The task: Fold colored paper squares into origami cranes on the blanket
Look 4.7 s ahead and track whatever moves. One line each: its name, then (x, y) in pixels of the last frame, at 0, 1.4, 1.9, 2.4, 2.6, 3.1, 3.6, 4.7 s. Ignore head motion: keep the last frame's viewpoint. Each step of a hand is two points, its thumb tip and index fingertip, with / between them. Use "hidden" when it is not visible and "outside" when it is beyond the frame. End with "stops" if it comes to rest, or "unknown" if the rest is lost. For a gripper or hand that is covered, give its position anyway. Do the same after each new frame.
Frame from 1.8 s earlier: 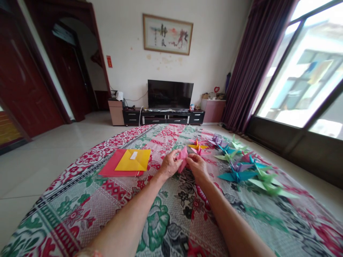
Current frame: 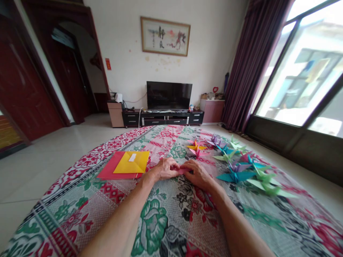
right hand: (186, 172)/(179, 169) (184, 170)/(182, 172) (185, 169)/(183, 172) (185, 169)/(184, 172) (185, 169)/(184, 172) (185, 169)/(183, 173) (183, 168)/(183, 172) (193, 171)/(185, 171)

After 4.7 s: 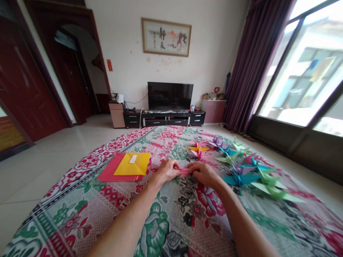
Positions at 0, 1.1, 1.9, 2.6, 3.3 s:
right hand: (195, 173)/(187, 174) (188, 171)/(188, 174) (186, 170)/(189, 174) (187, 171)/(189, 173) (186, 168)/(185, 169)

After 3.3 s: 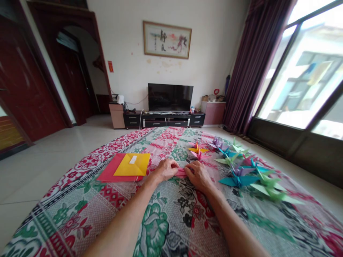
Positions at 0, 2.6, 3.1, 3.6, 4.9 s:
left hand: (177, 169)/(179, 168) (176, 168)/(174, 174) unknown
right hand: (186, 169)/(185, 170) (187, 170)/(187, 175) (186, 171)/(188, 176) (186, 170)/(188, 176) (192, 169)/(189, 173)

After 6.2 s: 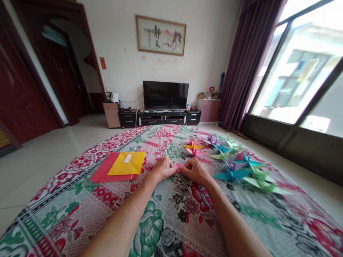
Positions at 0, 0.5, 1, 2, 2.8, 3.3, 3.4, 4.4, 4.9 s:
pink folded origami paper: (179, 168) (179, 167) (179, 167) (181, 166) (180, 160) (180, 168) stops
left hand: (176, 168)/(171, 173) (178, 168)/(171, 174) (177, 170)/(173, 171) (175, 165)/(178, 158) (175, 155)/(175, 149) (171, 165)/(176, 164) stops
right hand: (181, 167)/(186, 171) (181, 169)/(184, 170) (181, 169)/(184, 170) (181, 167)/(180, 165) (179, 158)/(177, 159) (184, 164)/(182, 160) (184, 165)/(182, 160) (185, 167)/(181, 166) (183, 169)/(177, 169)

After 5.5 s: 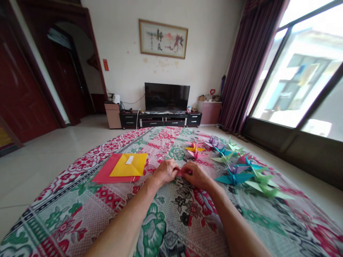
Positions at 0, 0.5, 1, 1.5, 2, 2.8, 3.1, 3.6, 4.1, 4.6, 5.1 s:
right hand: (184, 174)/(181, 174) (182, 175)/(179, 175) (183, 174)/(179, 175) (184, 171)/(184, 177) (183, 170)/(182, 175) (182, 171)/(182, 174) (189, 168)/(184, 169) (190, 173)/(187, 178) (184, 171)/(188, 177) (184, 171)/(188, 175) (181, 170)/(186, 175)

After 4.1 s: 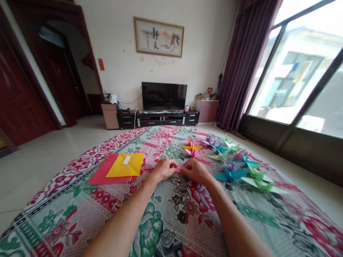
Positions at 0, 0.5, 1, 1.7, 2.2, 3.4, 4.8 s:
pink folded origami paper: (179, 169) (178, 169) (177, 171) (177, 170) (176, 170) (179, 170) (175, 162)
left hand: (177, 170)/(177, 169) (177, 170)/(177, 168) (175, 170)/(177, 168) (175, 170)/(177, 168) (171, 168)/(177, 167) (179, 171)/(177, 167) (174, 157)/(174, 165)
right hand: (181, 169)/(185, 175) (181, 169)/(185, 174) (178, 169)/(183, 174) (180, 168)/(182, 172) (180, 169)/(181, 171) (183, 171)/(183, 173) (185, 157)/(182, 159)

